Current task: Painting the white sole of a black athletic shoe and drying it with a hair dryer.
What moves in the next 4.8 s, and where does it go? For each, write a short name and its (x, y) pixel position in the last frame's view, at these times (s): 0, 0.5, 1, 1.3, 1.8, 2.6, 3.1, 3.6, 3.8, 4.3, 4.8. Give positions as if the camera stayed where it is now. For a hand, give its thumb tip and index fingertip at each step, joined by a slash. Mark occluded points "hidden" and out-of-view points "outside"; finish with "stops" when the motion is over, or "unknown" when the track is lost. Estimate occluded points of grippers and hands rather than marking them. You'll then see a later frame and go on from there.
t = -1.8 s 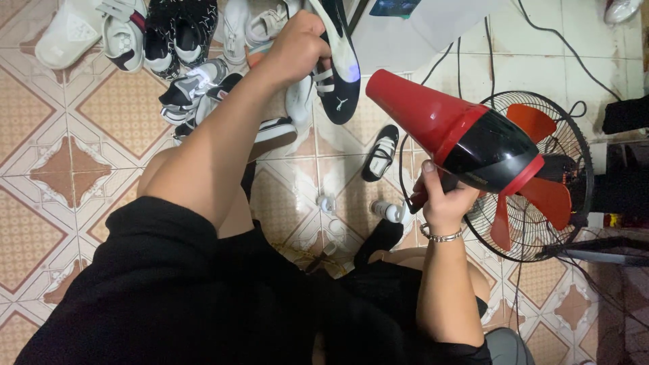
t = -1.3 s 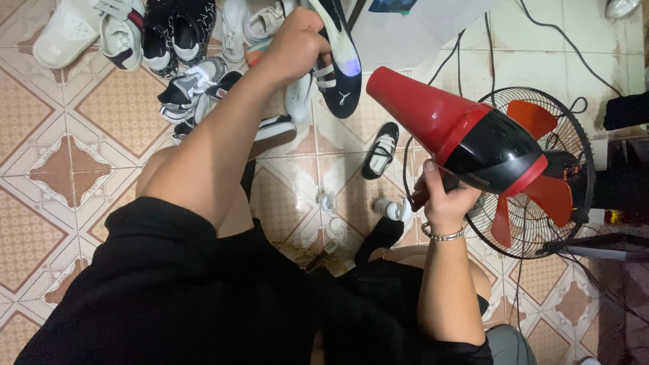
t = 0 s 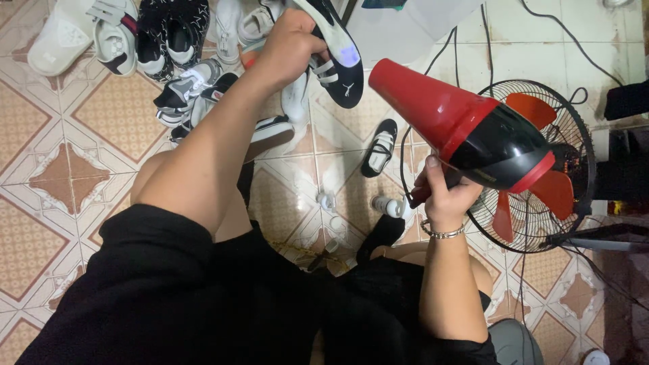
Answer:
black athletic shoe with white stripe: (333, 45) (334, 47) (335, 47) (335, 47) (334, 48) (333, 50) (333, 53) (336, 64) (335, 62) (335, 56) (336, 55)
left hand: (324, 47)/(338, 46) (327, 48)/(339, 49) (325, 53)/(341, 48) (326, 52)/(340, 48) (325, 52)/(336, 52) (324, 53)/(333, 53) (324, 56)/(331, 57) (322, 55)/(320, 55) (321, 52)/(321, 53) (321, 21)/(334, 42) (311, 11)/(331, 51)

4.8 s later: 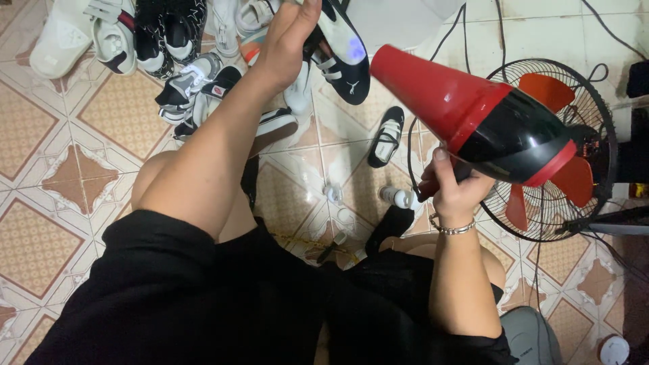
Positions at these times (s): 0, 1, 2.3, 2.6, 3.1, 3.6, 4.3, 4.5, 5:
black athletic shoe with white stripe: (338, 43) (340, 41) (330, 10) (332, 10) (333, 13) (334, 11) (331, 9) stops
red and black hair dryer: (479, 120) (474, 123) (502, 129) (502, 132) (503, 135) (503, 135) (501, 139) (500, 137) (496, 135)
left hand: outside/(333, 38) outside/(334, 41) (312, 19)/(324, 43) (316, 29)/(323, 52) (317, 31)/(319, 57) (322, 35)/(331, 52) (314, 29)/(319, 52) (311, 25)/(323, 48) (309, 18)/(328, 41)
right hand: (441, 150)/(449, 145) (437, 154)/(449, 146) (453, 157)/(471, 145) (454, 158)/(470, 147) (455, 160)/(472, 147) (454, 163)/(473, 151) (454, 165)/(467, 148) (453, 164)/(471, 151) (448, 163)/(463, 149)

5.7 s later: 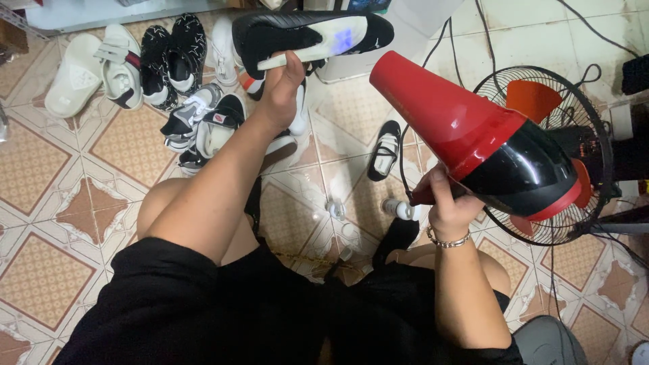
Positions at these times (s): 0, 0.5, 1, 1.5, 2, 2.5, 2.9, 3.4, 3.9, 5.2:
black athletic shoe with white stripe: (310, 40) (312, 40) (313, 41) (314, 42) (314, 43) (311, 42) (307, 55) (293, 76) (351, 106) (402, 90)
red and black hair dryer: (479, 141) (464, 148) (474, 144) (485, 139) (479, 137) (475, 140) (465, 134) (442, 133) (432, 111) (465, 122)
left hand: (292, 53)/(305, 76) (288, 52)/(302, 81) (287, 54)/(312, 74) (285, 56)/(323, 50) (285, 54)/(324, 51) (285, 54)/(316, 64) (281, 21)/(302, 53) (271, 21)/(292, 51) (328, 60)/(347, 91) (379, 144)/(379, 97)
right hand: (436, 173)/(451, 159) (427, 179)/(436, 164) (434, 176)/(445, 160) (440, 170)/(458, 154) (437, 168)/(455, 154) (434, 171)/(456, 156) (430, 168)/(444, 156) (414, 167)/(428, 153) (390, 147)/(395, 149) (437, 130)/(420, 138)

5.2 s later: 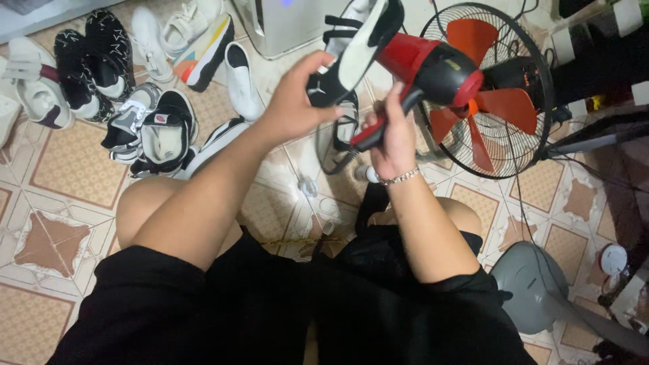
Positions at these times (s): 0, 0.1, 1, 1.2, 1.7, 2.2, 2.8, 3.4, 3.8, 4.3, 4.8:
black athletic shoe with white stripe: (357, 49) (342, 37) (287, 7) (283, 7) (290, 10) (295, 14) stops
red and black hair dryer: (426, 73) (439, 63) (459, 67) (453, 69) (443, 75) (438, 77) (430, 86) (443, 79) (448, 74) stops
left hand: (343, 112)/(334, 61) (329, 102)/(321, 53) (290, 80)/(273, 26) (289, 80)/(273, 25) (291, 83)/(278, 26) (293, 86)/(283, 31) (293, 87)/(284, 31) (295, 88)/(286, 35) (295, 87)/(286, 32) (295, 87)/(283, 29) (293, 88)/(282, 29)
right hand: (400, 86)/(384, 98) (412, 87)/(404, 104) (431, 118)/(422, 127) (424, 121)/(421, 123) (413, 125)/(413, 125) (407, 129)/(410, 118) (401, 134)/(410, 114) (411, 127)/(412, 118) (417, 123)/(416, 116) (413, 118)/(412, 125) (415, 119)/(414, 125)

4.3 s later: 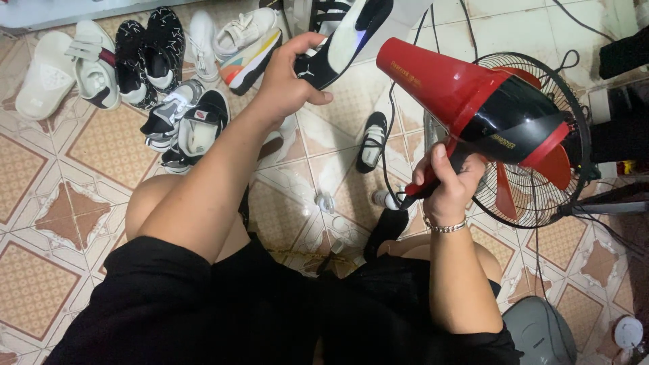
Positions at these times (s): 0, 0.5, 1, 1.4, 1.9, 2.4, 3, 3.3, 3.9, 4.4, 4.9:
red and black hair dryer: (477, 107) (476, 106) (476, 107) (473, 108) (462, 113) (459, 117) (486, 115) (491, 109) (457, 116) stops
right hand: (439, 146)/(437, 153) (441, 147)/(439, 152) (437, 149)/(442, 141) (435, 151)/(445, 137) (424, 156)/(434, 140) (422, 159)/(431, 142) (441, 155)/(459, 138) (447, 150)/(451, 141) (420, 160)/(432, 143) stops

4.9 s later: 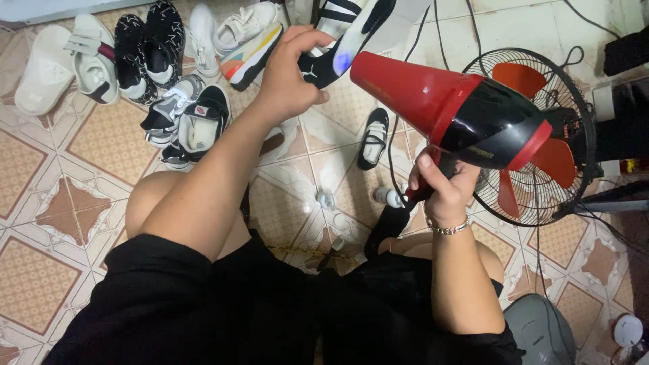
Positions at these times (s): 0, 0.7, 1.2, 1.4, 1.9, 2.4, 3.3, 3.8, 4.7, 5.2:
black athletic shoe with white stripe: (344, 34) (348, 33) (347, 32) (345, 33) (344, 34) (337, 31) (327, 29) (329, 30) (335, 33) (335, 32)
red and black hair dryer: (457, 113) (473, 111) (466, 113) (454, 114) (455, 112) (469, 108) stops
left hand: (328, 97)/(330, 44) (329, 95)/(330, 45) (329, 96)/(330, 45) (328, 96)/(329, 44) (328, 97)/(328, 45) (326, 92)/(323, 41) (322, 83)/(310, 29) (323, 86)/(314, 32) (324, 92)/(319, 37) (325, 91)/(318, 33)

